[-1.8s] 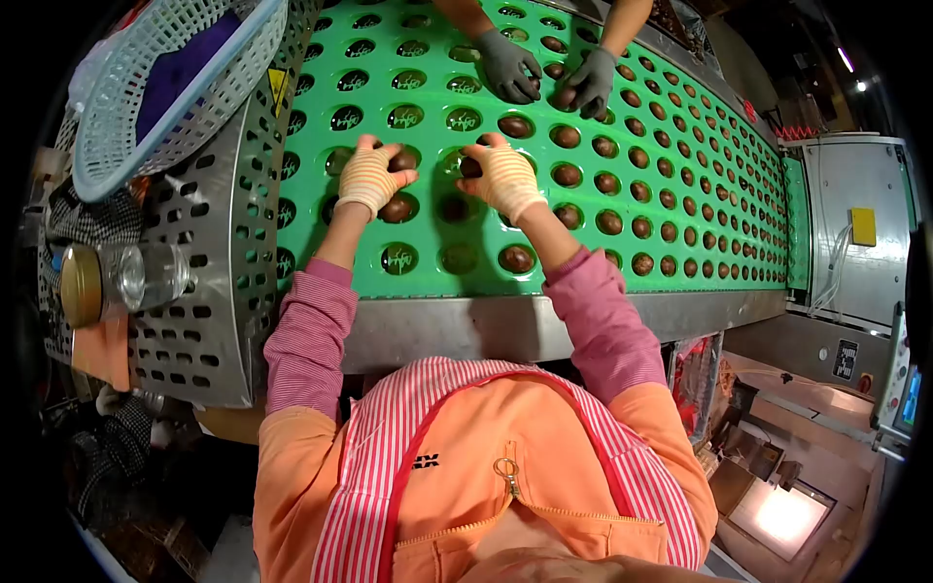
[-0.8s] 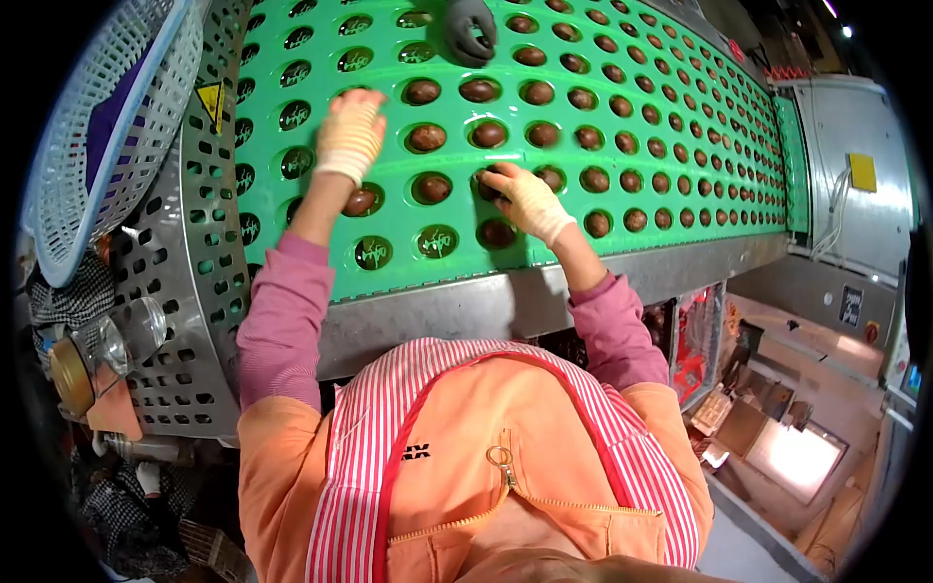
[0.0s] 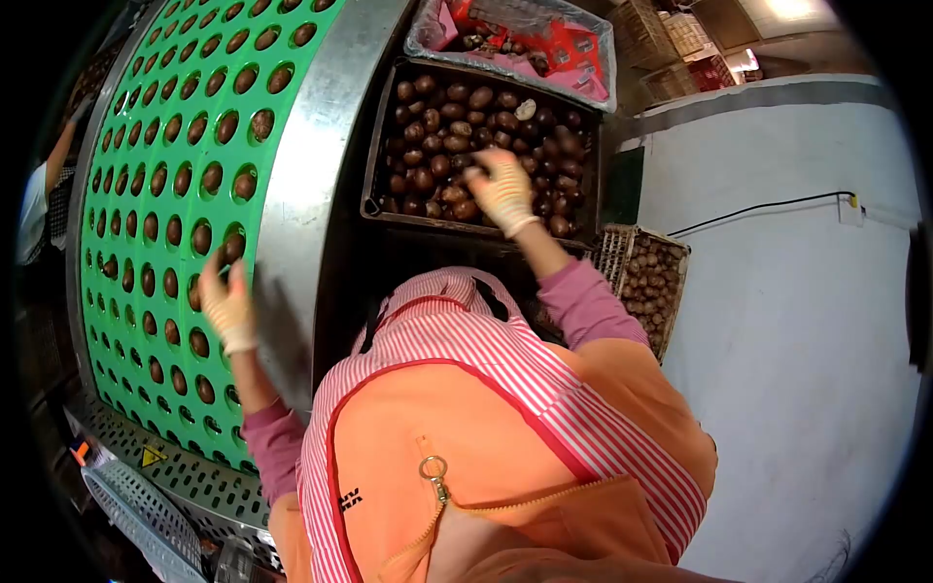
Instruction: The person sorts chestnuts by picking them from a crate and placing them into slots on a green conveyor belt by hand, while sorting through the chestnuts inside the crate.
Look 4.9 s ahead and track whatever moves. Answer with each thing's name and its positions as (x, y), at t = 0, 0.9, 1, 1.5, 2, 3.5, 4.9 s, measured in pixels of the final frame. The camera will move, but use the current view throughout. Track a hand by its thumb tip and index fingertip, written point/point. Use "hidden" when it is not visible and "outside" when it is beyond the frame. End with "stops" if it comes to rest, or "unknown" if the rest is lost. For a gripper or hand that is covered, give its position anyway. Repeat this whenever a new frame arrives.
handful of brown chestnuts: hidden hidden hidden (462, 184) (359, 193) (201, 420) hidden
handful of brown chestnuts: hidden (491, 160) (488, 168) (493, 176) (413, 202) (153, 412) hidden
left hand: (238, 262)/(221, 247) (441, 189)/(448, 165) (444, 194)/(455, 165) (466, 208)/(463, 170) (375, 194)/(371, 167) (208, 412)/(190, 413) (230, 210)/(203, 217)
right hand: (471, 171)/(476, 158) (493, 176)/(487, 148) (491, 187)/(484, 157) (487, 190)/(491, 164) (388, 170)/(370, 167) (160, 412)/(148, 416) (448, 56)/(439, 44)

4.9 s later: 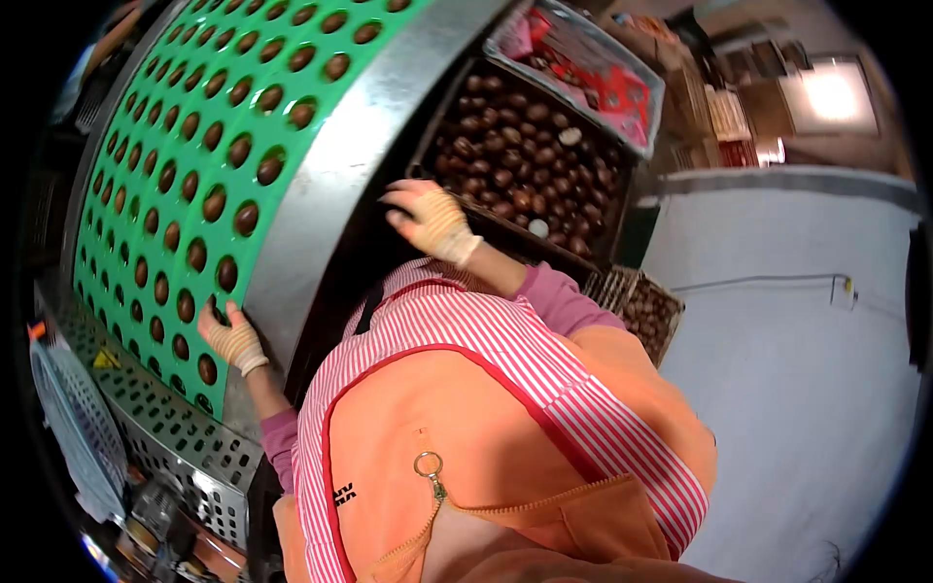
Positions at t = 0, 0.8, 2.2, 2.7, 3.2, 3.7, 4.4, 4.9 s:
handful of brown chestnuts: hidden hidden (487, 148) (338, 252) (243, 296) (220, 341) (170, 310) (163, 269)
handful of brown chestnuts: hidden hidden hidden hidden hidden (446, 187) (158, 266) (166, 240)
left hand: (227, 301)/(208, 298) (526, 228)/(529, 204) (510, 138)/(502, 138) (313, 228)/(332, 243) (217, 287)/(231, 274) (198, 347)/(221, 328) (172, 306)/(166, 308) (158, 265)/(155, 258)
right hand: (391, 218)/(387, 201) (573, 244)/(581, 212) (537, 229)/(546, 217) (511, 162)/(507, 167) (512, 134)/(498, 142) (450, 155)/(432, 151) (167, 277)/(158, 262) (170, 245)/(157, 235)

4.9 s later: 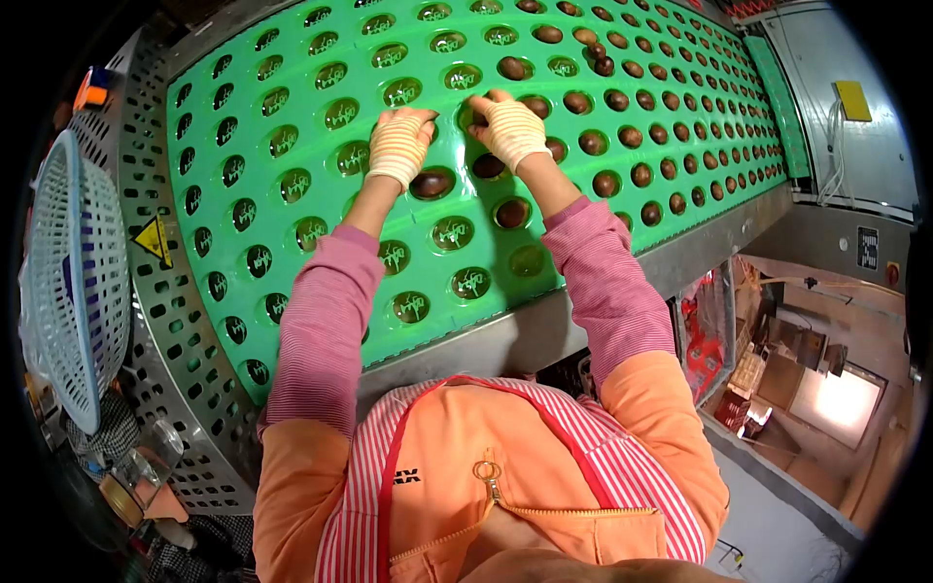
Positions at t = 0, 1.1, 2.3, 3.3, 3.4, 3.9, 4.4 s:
handful of brown chestnuts: hidden hidden hidden hidden hidden (633, 398) (339, 300)
handful of brown chestnuts: hidden hidden hidden (592, 422) (592, 423) (636, 430) (482, 306)
left hand: (431, 122)/(428, 107) (499, 130)/(498, 107) (590, 418)/(602, 391) (597, 392)/(608, 369) (593, 390)/(604, 366) (627, 416)/(636, 383) (343, 289)/(336, 270)
right hand: (478, 130)/(474, 98) (513, 317)/(534, 295) (625, 425)/(635, 414) (586, 432)/(596, 415) (584, 432)/(594, 415) (666, 423)/(641, 410) (477, 301)/(459, 270)

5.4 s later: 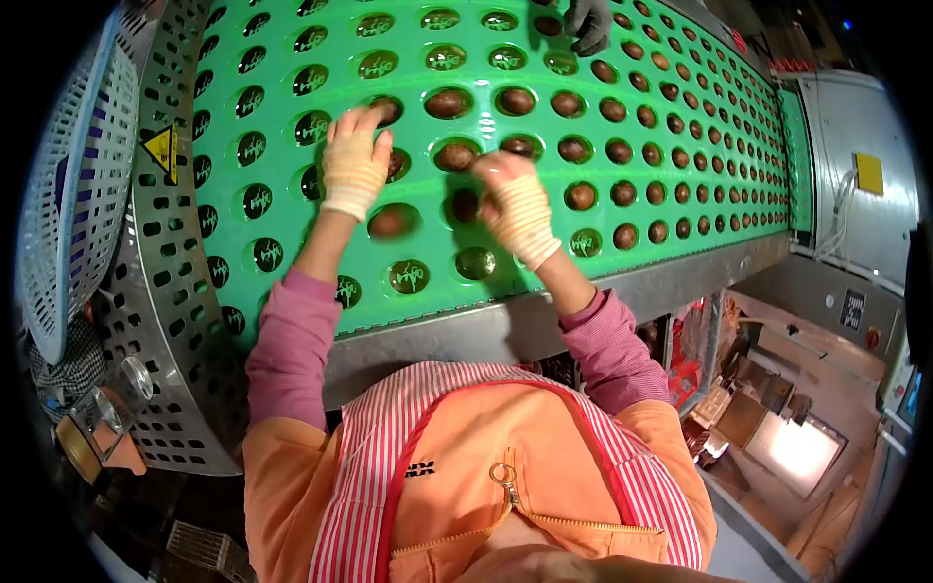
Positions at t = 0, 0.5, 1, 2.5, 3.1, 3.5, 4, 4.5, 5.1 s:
handful of brown chestnuts: hidden hidden hidden (374, 329) (396, 281) (315, 235) hidden hidden hidden
handful of brown chestnuts: hidden hidden hidden (624, 390) (506, 264) (612, 247) (534, 262) (541, 265) hidden
left hand: (389, 133)/(388, 114) (475, 228)/(487, 203) (625, 388)/(654, 375) (405, 343)/(373, 306) (408, 291)/(388, 259) (325, 232)/(317, 210) (332, 255)/(333, 238) (427, 285)/(417, 264) (563, 366)/(572, 337)
right hand: (484, 190)/(472, 164) (512, 291)/(530, 266) (615, 412)/(629, 406) (633, 389)/(638, 377) (511, 273)/(507, 248) (627, 222)/(618, 214) (530, 270)/(544, 245) (536, 277)/(553, 253) (580, 403)/(604, 388)

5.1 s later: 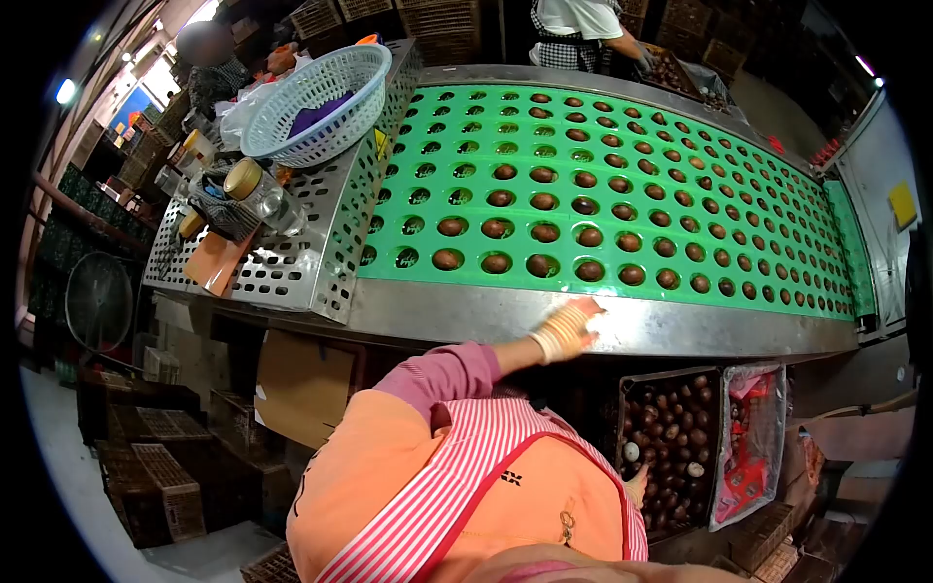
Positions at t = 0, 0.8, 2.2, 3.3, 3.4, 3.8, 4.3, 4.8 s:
handful of brown chestnuts: hidden hidden hidden (675, 383) (626, 317) (437, 223) (387, 201) hidden
handful of brown chestnuts: hidden hidden (626, 458) (655, 418) (619, 360) (462, 243) (437, 172) hidden
left hand: (594, 340)/(602, 314) (615, 454)/(645, 434) (641, 462)/(655, 434) (658, 401)/(678, 371) (613, 343)/(626, 304) (445, 237)/(437, 213) (390, 202)/(388, 200) (399, 254)/(399, 232)
right hand: (622, 464)/(651, 458) (644, 459)/(641, 459) (657, 441)/(641, 439) (695, 390)/(673, 375) (657, 320)/(622, 313) (459, 200)/(445, 219) (429, 150)/(426, 159) (465, 199)/(455, 182)

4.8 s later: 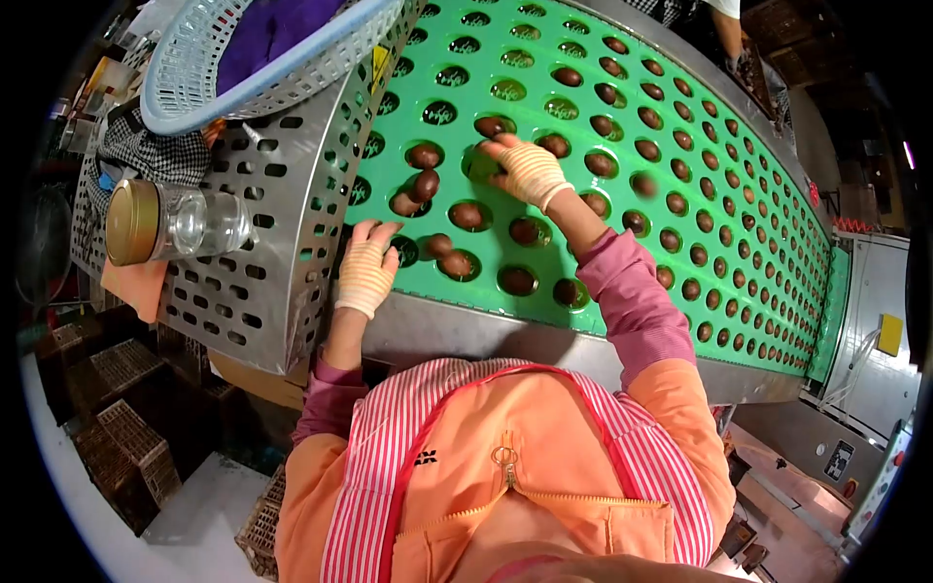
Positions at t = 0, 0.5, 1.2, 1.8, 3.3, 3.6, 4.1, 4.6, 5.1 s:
brown chestnut: (439, 245) (391, 252) (445, 74) (451, 71) hidden hidden hidden hidden hidden
left hand: (393, 253)/(395, 222) (380, 209)/(397, 200) (450, 83)/(461, 55) (437, 221)/(449, 185) (391, 167)/(398, 142) (405, 156)/(404, 135) (622, 290)/(672, 316) (546, 380)/(560, 365) (557, 353)/(568, 342)
right hand: (496, 180)/(486, 149) (496, 86)/(483, 94) (589, 236)/(601, 213) (558, 212)/(570, 205) (615, 321)/(626, 313) (614, 319)/(622, 313) (617, 318)/(625, 313) (617, 319)/(624, 313) (605, 407)/(611, 397)

